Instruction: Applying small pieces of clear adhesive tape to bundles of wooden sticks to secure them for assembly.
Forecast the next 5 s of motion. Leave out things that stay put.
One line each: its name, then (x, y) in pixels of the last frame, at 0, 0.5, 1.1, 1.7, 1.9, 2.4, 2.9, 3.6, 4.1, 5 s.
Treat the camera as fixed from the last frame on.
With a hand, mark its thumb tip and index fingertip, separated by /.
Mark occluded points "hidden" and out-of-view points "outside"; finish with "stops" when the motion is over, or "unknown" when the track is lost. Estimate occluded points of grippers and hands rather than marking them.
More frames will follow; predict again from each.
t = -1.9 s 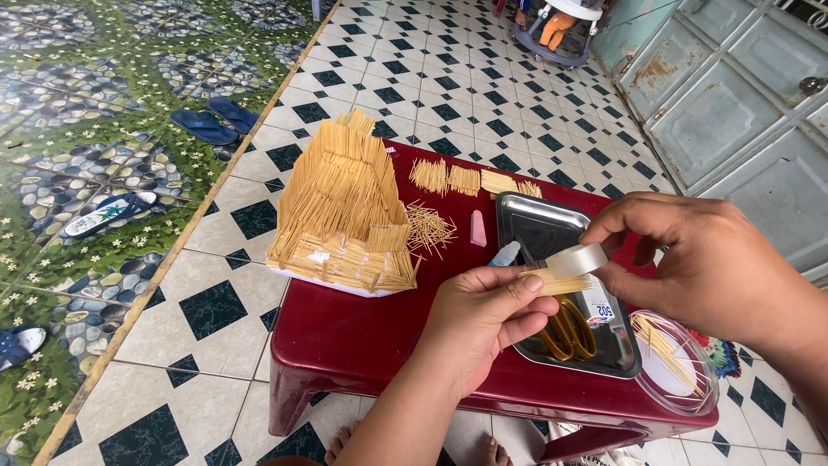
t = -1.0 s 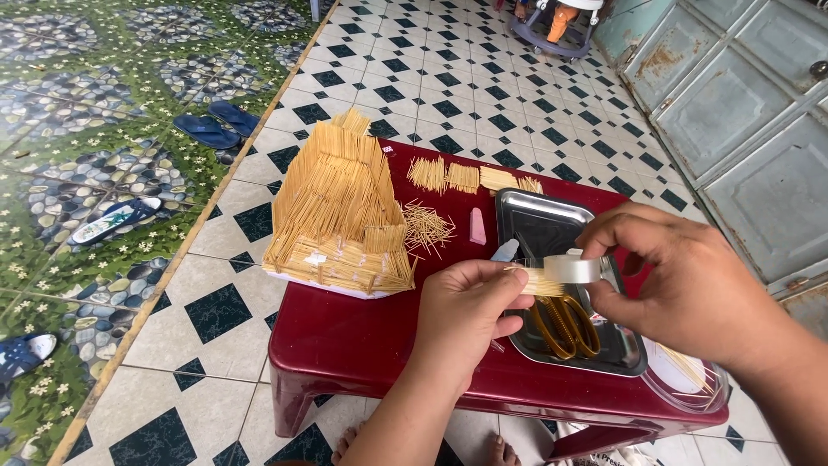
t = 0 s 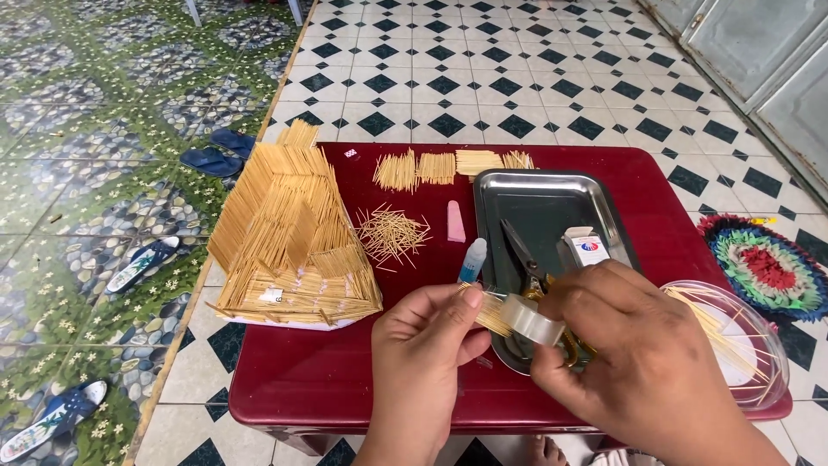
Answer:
clear adhesive tape roll: (533, 321) (557, 334) (555, 337) (547, 341) (547, 341) (548, 341) (560, 336) (551, 339) (550, 338) (537, 334)
small flat bundle of wooden sticks: (489, 311) (465, 299) (464, 301) (464, 301) (463, 303) (463, 305) (467, 299) (463, 298) (456, 297) (454, 290)
left hand: (474, 291)/(480, 289) (441, 282)/(445, 272) (444, 279)/(448, 278) (444, 286)/(442, 276) (443, 287)/(439, 270) (459, 292)/(440, 281) (456, 291)/(448, 279) (450, 291)/(438, 270) (452, 287)/(424, 280) (460, 284)/(446, 282)
right hand: (542, 331)/(542, 310) (555, 344)/(553, 328) (539, 343)/(562, 332) (530, 353)/(546, 332) (530, 345)/(551, 336) (529, 348)/(551, 332) (537, 346)/(560, 331) (530, 343)/(557, 338) (530, 345)/(556, 335) (525, 347)/(539, 331)

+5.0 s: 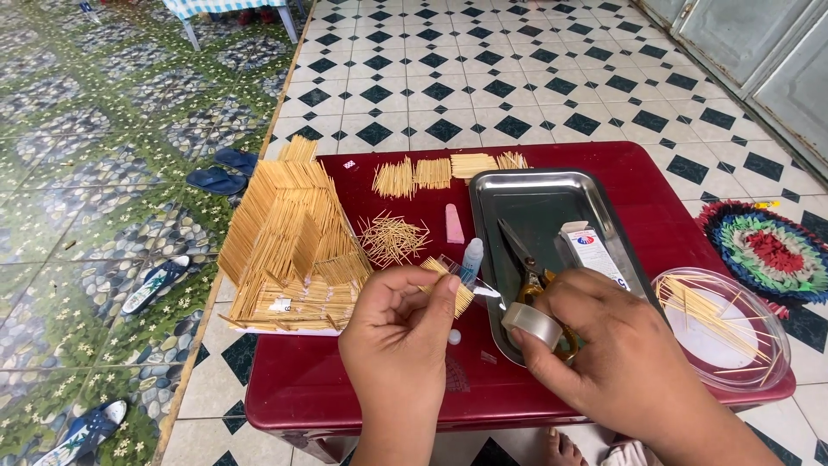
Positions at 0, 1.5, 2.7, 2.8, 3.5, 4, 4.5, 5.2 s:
clear adhesive tape roll: (532, 326) (447, 278) (539, 299) (541, 304) (552, 295) (560, 305) (561, 306) (575, 265)
small flat bundle of wooden sticks: (449, 287) (491, 256) (593, 245) (600, 243) (625, 248) (633, 253) (630, 252) (589, 220)
yellow-handled scissors: (529, 269) (558, 288) (722, 299) (712, 293) (706, 281) (699, 281) (697, 277) (696, 292)
left hand: (454, 282)/(440, 281) (503, 298)/(493, 281) (601, 264)/(613, 255) (605, 263)/(615, 252) (633, 276)/(644, 259) (642, 279)/(659, 265) (643, 278)/(656, 265) (589, 240)/(602, 234)
right hand: (520, 339)/(533, 323) (575, 282)/(580, 270) (767, 353)/(738, 308) (764, 345)/(734, 312) (746, 325)/(722, 294) (739, 324)/(718, 292) (736, 316)/(723, 292) (682, 342)/(709, 325)

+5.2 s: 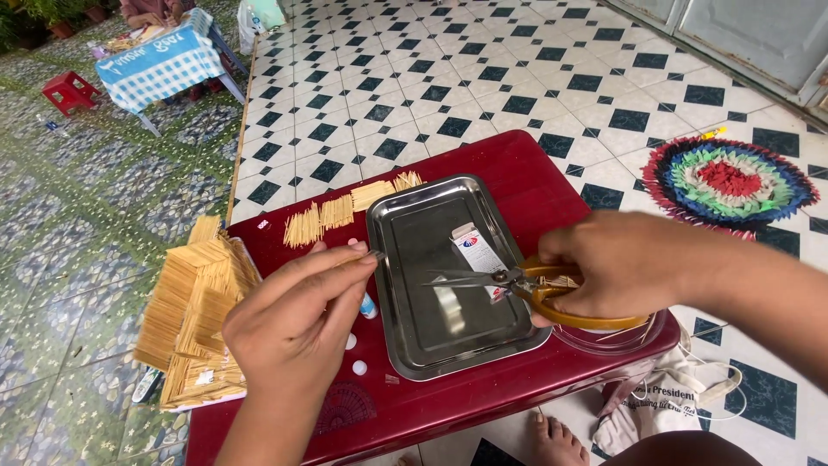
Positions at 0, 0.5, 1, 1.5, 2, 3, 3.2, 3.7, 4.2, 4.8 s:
small flat bundle of wooden sticks: (362, 258) (268, 332) (245, 349) (238, 347) (242, 347) (286, 349) (303, 341) (315, 344) (336, 339) (335, 336)
yellow-handled scissors: (520, 281) (517, 282) (503, 287) (484, 287) (463, 310) (448, 331) stops
left hand: (375, 273)/(370, 269) (276, 324)/(256, 326) (261, 347)/(238, 338) (255, 349)/(235, 340) (258, 348)/(234, 336) (279, 339)/(265, 326) (303, 338)/(286, 348) (324, 343)/(289, 323) (325, 341)/(332, 330) (315, 331)/(329, 334)
right hand: (533, 326)/(562, 301) (499, 317)/(559, 274) (480, 339)/(540, 298) (462, 339)/(521, 294) (433, 352)/(491, 322) (359, 341)/(346, 315) (342, 362)/(330, 332) (334, 352)/(330, 342) (354, 335)/(357, 343) (373, 334)/(350, 288)

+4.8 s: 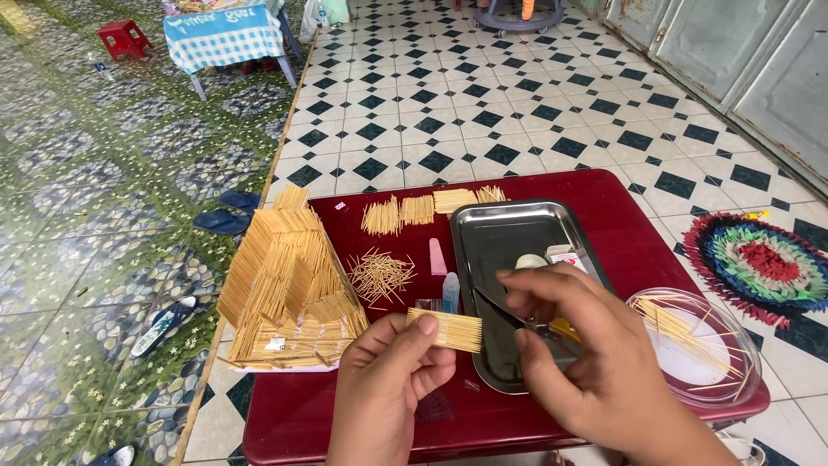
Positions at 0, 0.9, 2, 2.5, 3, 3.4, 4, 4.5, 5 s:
small flat bundle of wooden sticks: (446, 329) (444, 330) (273, 292) (282, 301) (287, 306) (291, 310) (297, 313) stops
left hand: (429, 320)/(437, 325) (436, 319)/(449, 320) (236, 309)/(246, 286) (281, 322)/(274, 302) (283, 323)/(288, 316) (275, 324)/(284, 322) (271, 327)/(283, 324) (270, 330)/(285, 326) (285, 326)/(293, 325)
right hand: (524, 334)/(507, 283) (472, 347)/(449, 331) (287, 271)/(302, 268) (299, 289)/(311, 282) (297, 303)/(305, 300) (318, 313)/(314, 293) (321, 317)/(315, 298) (320, 320)/(314, 301) (317, 323)/(315, 305)

